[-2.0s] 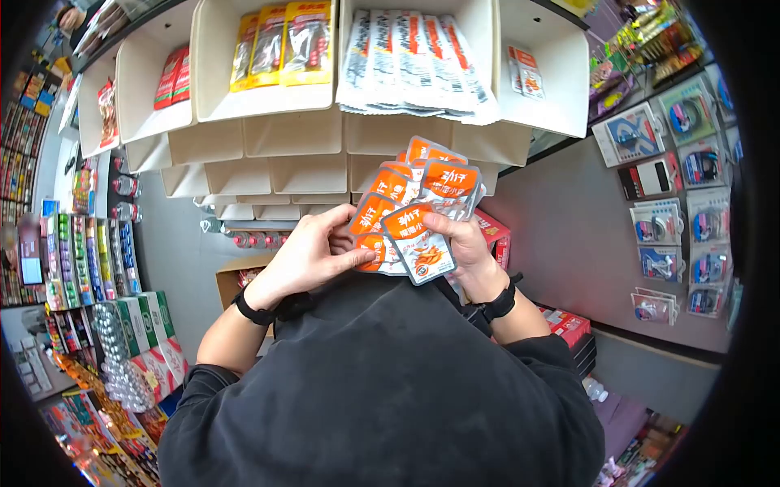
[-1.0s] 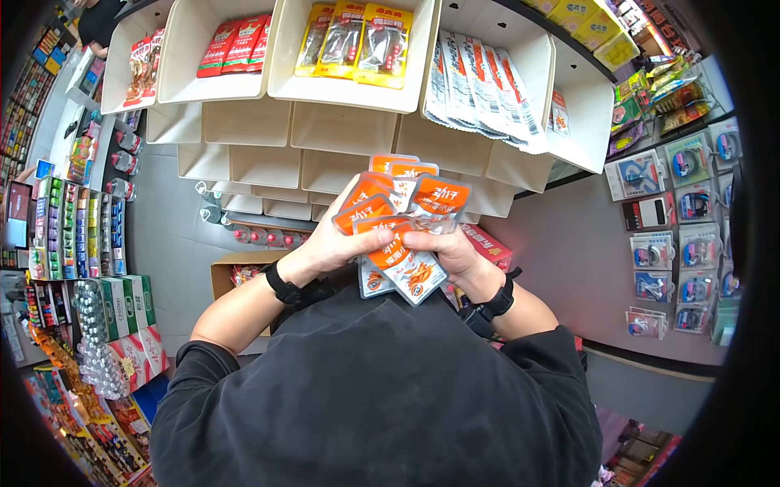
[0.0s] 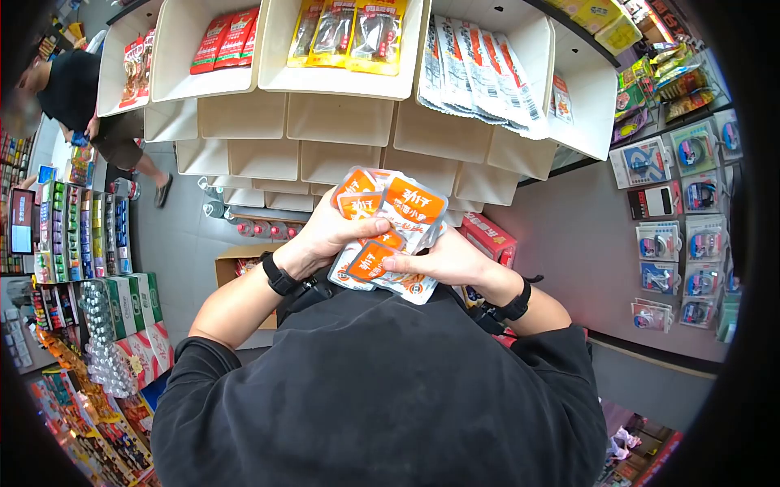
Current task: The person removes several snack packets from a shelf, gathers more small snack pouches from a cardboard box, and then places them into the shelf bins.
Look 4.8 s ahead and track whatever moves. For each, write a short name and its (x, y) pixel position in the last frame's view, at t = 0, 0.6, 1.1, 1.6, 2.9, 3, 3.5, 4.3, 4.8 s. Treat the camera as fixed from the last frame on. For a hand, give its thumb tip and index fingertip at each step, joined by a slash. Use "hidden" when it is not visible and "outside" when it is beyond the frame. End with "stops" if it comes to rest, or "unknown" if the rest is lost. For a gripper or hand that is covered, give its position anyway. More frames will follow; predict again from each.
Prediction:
bunch of orange-and-white snack pouches: (384, 225) (376, 211) (388, 214) (385, 220) (333, 233) (335, 240) (349, 243) (344, 247) (338, 245)
orange-and-white snack pouch: (408, 215) (394, 189) (410, 192) (432, 203) (542, 85) (539, 89) (532, 95) (533, 92) (528, 88)
orange-and-white snack pouch: hidden (363, 246) (376, 246) (380, 251) (335, 268) (338, 273) (353, 276) (348, 281) (343, 278)
left hand: (390, 223)/(393, 181) (379, 200)/(381, 178) (397, 201)/(394, 180) (399, 207)/(397, 186) (329, 220)/(328, 191) (329, 229)/(330, 201) (344, 228)/(336, 206) (339, 234)/(331, 209) (333, 228)/(328, 204)
right hand: (386, 264)/(378, 226) (422, 256)/(422, 241) (444, 186)/(444, 172) (429, 202)/(434, 181) (543, 80)/(548, 81) (539, 91)/(548, 94) (545, 96)/(551, 92) (537, 110)/(537, 78) (531, 90)/(527, 68)

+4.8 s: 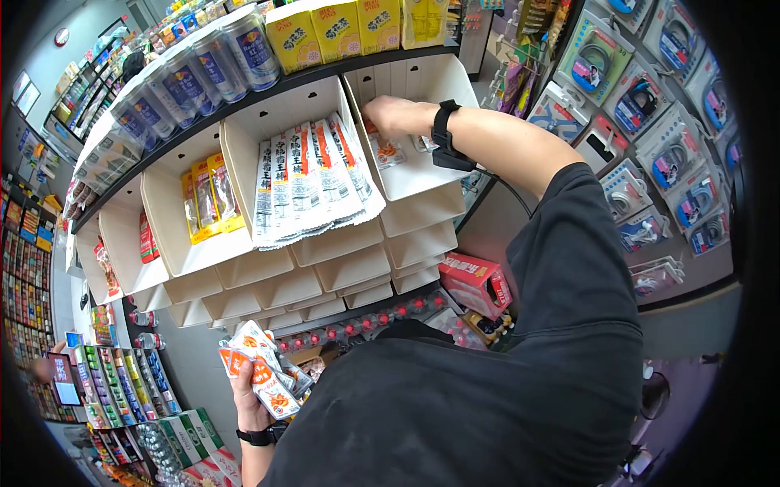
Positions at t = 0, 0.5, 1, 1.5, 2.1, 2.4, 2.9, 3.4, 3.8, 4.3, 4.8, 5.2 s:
bunch of orange-and-white snack pouches: (262, 368) (260, 363) (258, 358) (258, 358) (256, 359) (258, 358) (265, 347) (309, 321) (303, 331) (301, 335) (296, 334) (291, 334)
orange-and-white snack pouch: (385, 145) (386, 141) (388, 142) (393, 139) (401, 138) (402, 138) (400, 139) (400, 139) (400, 139) (400, 139) (400, 139) hidden
orange-and-white snack pouch: hidden hidden hidden hidden hidden hidden hidden (304, 296) (288, 310) (266, 308) (342, 277) (406, 119)
orange-and-white snack pouch: (274, 390) (270, 386) (268, 382) (268, 381) (268, 383) (270, 381) (272, 372) (307, 351) (304, 357) (301, 362) (295, 361) (293, 362)
left hand: (246, 359)/(250, 340) (248, 357)/(251, 335) (246, 352)/(247, 331) (243, 351)/(245, 331) (245, 353)/(246, 332) (246, 353)/(248, 332) (252, 340)/(260, 311) (300, 311)/(303, 288) (300, 319)/(303, 294) (297, 329)/(298, 299) (289, 325)/(293, 298) (284, 328)/(291, 298)
right hand: (386, 146)/(374, 128) (385, 139)/(378, 123) (390, 159)/(372, 130) (396, 137)/(377, 116) (403, 131)/(390, 124) (404, 129)/(391, 123) (367, 229)/(363, 213) (330, 324)/(341, 308) (327, 319)/(333, 306) (332, 286)/(338, 278) (382, 287)/(377, 263) (412, 131)/(416, 122)

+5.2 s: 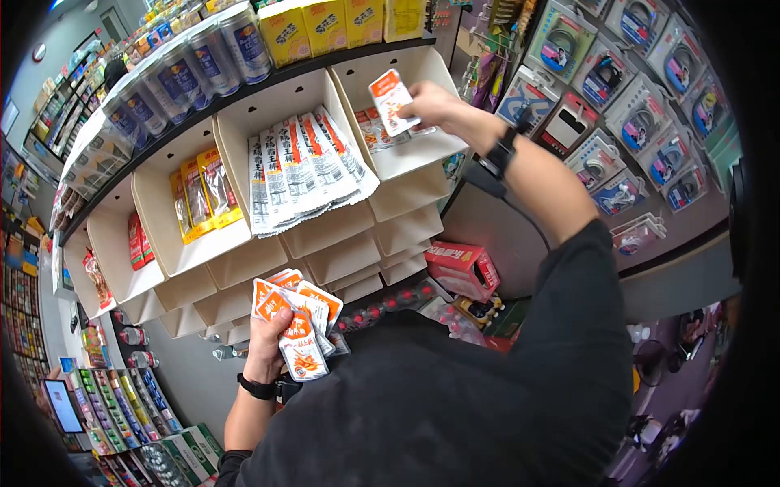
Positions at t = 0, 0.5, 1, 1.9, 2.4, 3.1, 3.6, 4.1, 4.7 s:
orange-and-white snack pouch: (394, 102) (377, 128) (369, 129) stops
orange-and-white snack pouch: (301, 347) (297, 351) (301, 352) (297, 343) (310, 323) (383, 172) (389, 116) (391, 125) (392, 125)
orange-and-white snack pouch: hidden hidden hidden (278, 301) (284, 286) (303, 298) (303, 307) (301, 314) (297, 315)
left hand: (290, 311)/(292, 284) (279, 315)/(281, 289) (282, 315)/(279, 286) (284, 299)/(287, 276) (273, 305)/(285, 278) (283, 297)/(288, 276) (283, 309)/(286, 283) (278, 315)/(280, 291) (275, 315)/(277, 293)
right hand: (396, 117)/(398, 110) (377, 131)/(388, 131) (384, 125)/(392, 119) (306, 323)/(321, 303) (307, 292)/(311, 292) (402, 134)/(396, 136) (396, 94)/(398, 99) (402, 100)/(408, 101) (399, 129)/(379, 95)

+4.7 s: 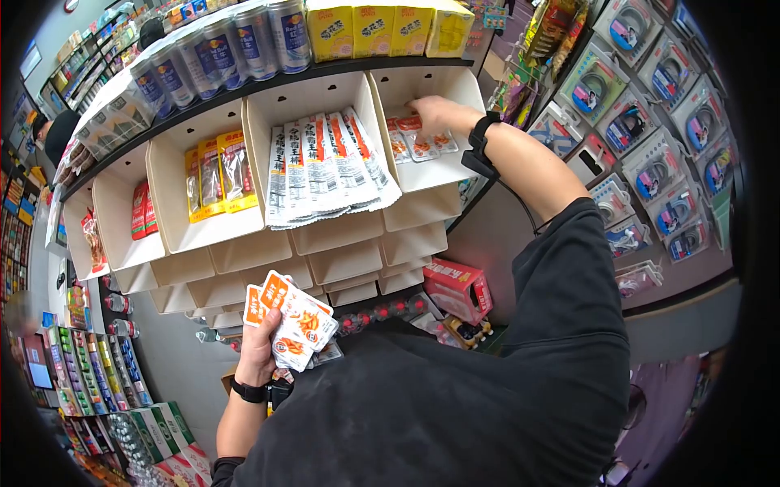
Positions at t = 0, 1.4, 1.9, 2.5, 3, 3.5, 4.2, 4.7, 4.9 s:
bunch of orange-and-white snack pouches: (291, 320) (287, 318) (300, 310) (297, 307) (303, 313) (299, 318) (300, 314) (317, 314) (315, 315)
orange-and-white snack pouch: (299, 312) (293, 306) (313, 301) (452, 136) (404, 134) stops
orange-and-white snack pouch: hidden hidden hidden (290, 300) (295, 306) (292, 311) (292, 306) (318, 300) (335, 282)
left hand: (278, 309)/(281, 287) (277, 307)/(279, 284) (295, 306)/(295, 277) (296, 302)/(295, 280) (300, 306)/(299, 283) (296, 313)/(294, 291) (295, 307)/(295, 284) (323, 324)/(314, 279) (320, 320)/(308, 275)
right hand: (424, 143)/(409, 106) (419, 122)/(425, 109) (322, 302)/(332, 283) (459, 137)/(456, 136) (401, 128)/(413, 133) (403, 134)/(416, 128) (397, 160)/(401, 159) (341, 300)/(352, 287) (360, 282)/(369, 277)

